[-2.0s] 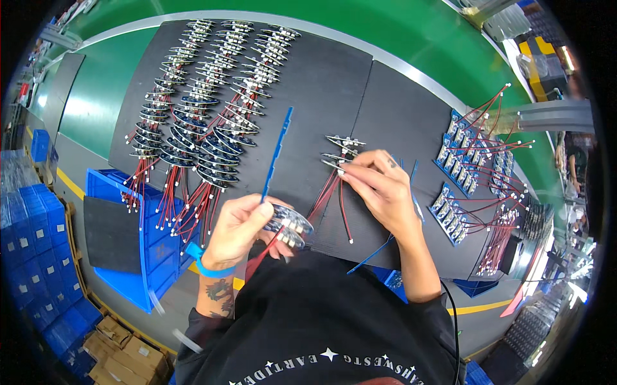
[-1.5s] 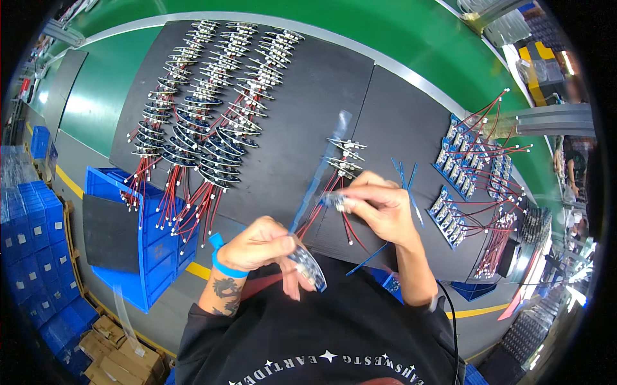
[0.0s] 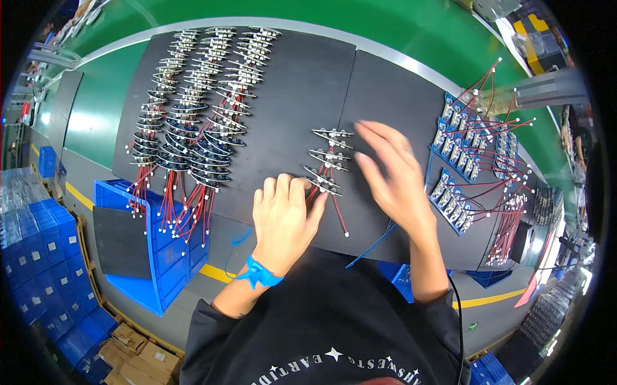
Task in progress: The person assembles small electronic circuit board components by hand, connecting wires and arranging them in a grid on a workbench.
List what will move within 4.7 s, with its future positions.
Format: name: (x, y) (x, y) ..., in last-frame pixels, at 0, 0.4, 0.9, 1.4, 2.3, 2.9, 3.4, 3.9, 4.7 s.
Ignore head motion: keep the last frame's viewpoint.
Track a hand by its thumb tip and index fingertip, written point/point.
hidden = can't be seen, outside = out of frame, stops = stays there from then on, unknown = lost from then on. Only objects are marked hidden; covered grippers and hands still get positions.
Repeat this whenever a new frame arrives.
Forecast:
bunch of small circuit boards with red wires: (328, 160) (326, 159) (316, 135) (308, 98) (316, 49) stops
set of wired blue circuit boards: (452, 202) (452, 202) (452, 202) (452, 202) (460, 208) (396, 201) (361, 193) (350, 186) (346, 166)
thin blue edge strip: hidden hidden hidden hidden hidden (415, 207) (374, 201) (363, 207) (414, 188)
left hand: (320, 197)/(306, 191) (319, 187)/(309, 185) (304, 161)/(295, 165) (300, 123)/(290, 125) (418, 197)/(412, 188) (390, 193)/(392, 180) (345, 171)/(355, 194) (336, 163)/(346, 172) (334, 132)/(327, 153)
right hand: (366, 156)/(365, 132) (352, 157)/(357, 139) (314, 225)/(310, 190) (316, 225)/(317, 187) (471, 214)/(467, 213) (370, 248)/(377, 247) (354, 253)/(345, 258) (372, 210)/(359, 227) (433, 175)/(407, 183)

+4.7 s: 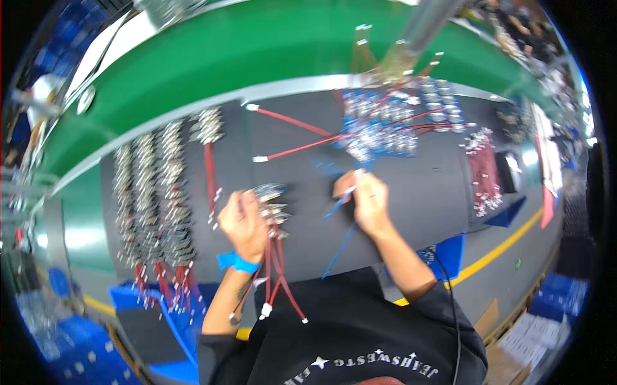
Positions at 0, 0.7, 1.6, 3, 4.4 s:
set of wired blue circuit boards: (270, 209) (279, 228) (275, 205) hidden (266, 211)
thin blue edge strip: (347, 193) (357, 185) (359, 183) (328, 253) hidden
left hand: (245, 189)/(253, 206) (294, 226)/(276, 228) (284, 206)/(273, 202) (250, 196)/(282, 212) (312, 242)/(287, 241)
right hand: (358, 172)/(340, 192) (360, 170)/(346, 194) (360, 169)/(346, 193) (324, 256)/(329, 270) (306, 250)/(297, 228)

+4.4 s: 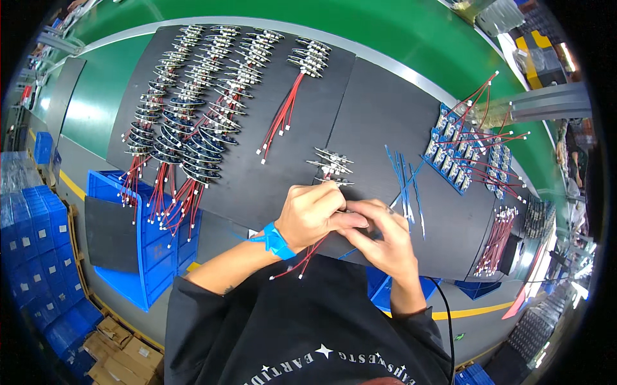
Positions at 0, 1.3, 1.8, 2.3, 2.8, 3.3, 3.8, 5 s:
set of wired blue circuit boards: (333, 168) (332, 172) (330, 176) (330, 173) (332, 175) (325, 176) (311, 217) (307, 91)
left hand: (359, 222)/(336, 209) (320, 224)/(305, 209) (325, 213)/(315, 205) (322, 205)/(314, 201) (323, 209)/(317, 202) (318, 209)/(313, 203) (298, 250)/(295, 240) (293, 109)/(284, 114)
right hand: (349, 226)/(356, 201) (347, 198)/(345, 178) (350, 199)/(351, 191) (346, 185)/(347, 178) (353, 196)/(355, 191) (341, 173)/(341, 155) (324, 218)/(320, 200) (434, 168)/(447, 167)

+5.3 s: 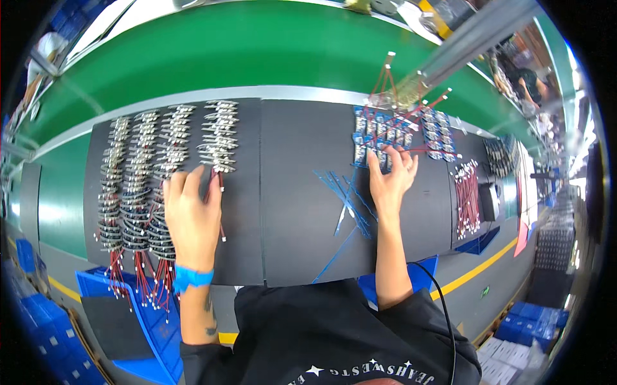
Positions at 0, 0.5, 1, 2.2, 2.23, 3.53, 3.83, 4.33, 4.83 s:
set of wired blue circuit boards: (384, 125) (301, 203) (299, 236) (293, 238) (294, 240) (275, 294) (291, 294) (293, 306) (294, 307)
blue circuit board panel row with red wires: (382, 154) (344, 221) (335, 235) (389, 188) (389, 177) (372, 163) stops
thin blue edge strip: hidden (279, 202) (271, 232) (269, 234) (270, 235) (250, 262) hidden hidden hidden
left hand: (215, 182)/(205, 174) (270, 175)/(309, 185) (272, 211)/(302, 212) (273, 233)/(291, 225) (278, 236)/(294, 226) (246, 266)/(273, 280) (277, 277)/(286, 279) (278, 291)/(283, 299) (284, 278)/(275, 288)
right hand: (371, 156)/(384, 150) (357, 216)/(355, 212) (355, 200)/(337, 199) (389, 203)/(359, 199) (388, 202)/(357, 198) (278, 256)/(271, 255) (307, 268)/(297, 264) (313, 285)/(297, 283) (313, 278)/(302, 275)

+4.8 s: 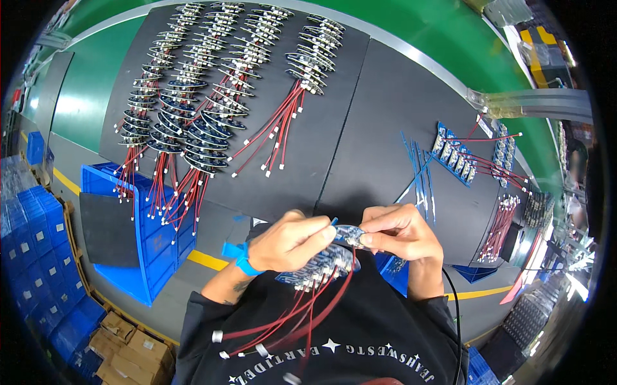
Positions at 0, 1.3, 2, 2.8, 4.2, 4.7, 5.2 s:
set of wired blue circuit boards: (323, 264) (346, 244) (311, 247) (353, 230) (341, 236) (343, 231) (375, 156)
thin blue edge strip: hidden (346, 211) (307, 188) (361, 189) (344, 180) (366, 184) (243, 134)
left hand: (334, 231)/(316, 238) (353, 220)/(344, 219) (303, 204)/(319, 209) (353, 209)/(354, 200) (322, 229)/(343, 211) (329, 221)/(334, 221) (245, 204)/(271, 235)
right hand: (364, 242)/(353, 235) (360, 225)/(359, 200) (389, 182)/(390, 165) (368, 228)/(366, 209) (360, 233)/(356, 208) (360, 229)/(355, 216) (375, 184)/(374, 168)

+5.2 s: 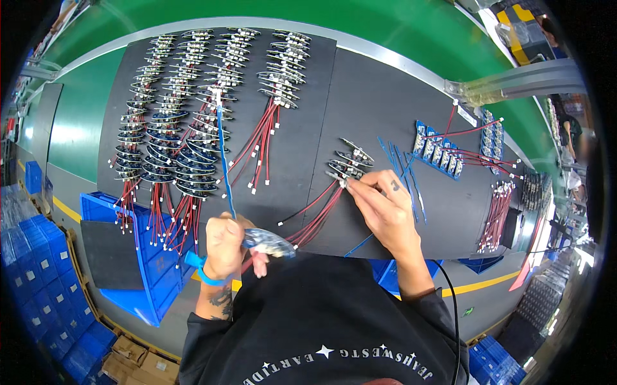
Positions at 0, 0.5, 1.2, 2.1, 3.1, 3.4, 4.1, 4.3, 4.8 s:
set of wired blue circuit boards: (349, 164) (349, 164) (349, 164) (319, 206) (258, 125) (261, 129) (261, 133) (269, 131) (258, 133)
thin blue edge strip: (225, 159) (344, 202) (354, 185) hidden hidden hidden hidden hidden hidden
left hand: (232, 223)/(261, 250) (332, 261)/(304, 269) (339, 243)/(314, 251) (311, 233)/(307, 229) (266, 146)/(255, 150) (264, 155)/(253, 161) (261, 161)/(258, 155) (273, 158)/(272, 157) (249, 155)/(253, 152)
right hand: (358, 191)/(354, 177) (348, 263)/(338, 253) (346, 221)/(350, 200) (348, 196)/(343, 176) (304, 101)/(297, 89) (399, 153)/(396, 143) (292, 137)/(286, 109) (303, 135)/(300, 107) (311, 144)/(312, 121)

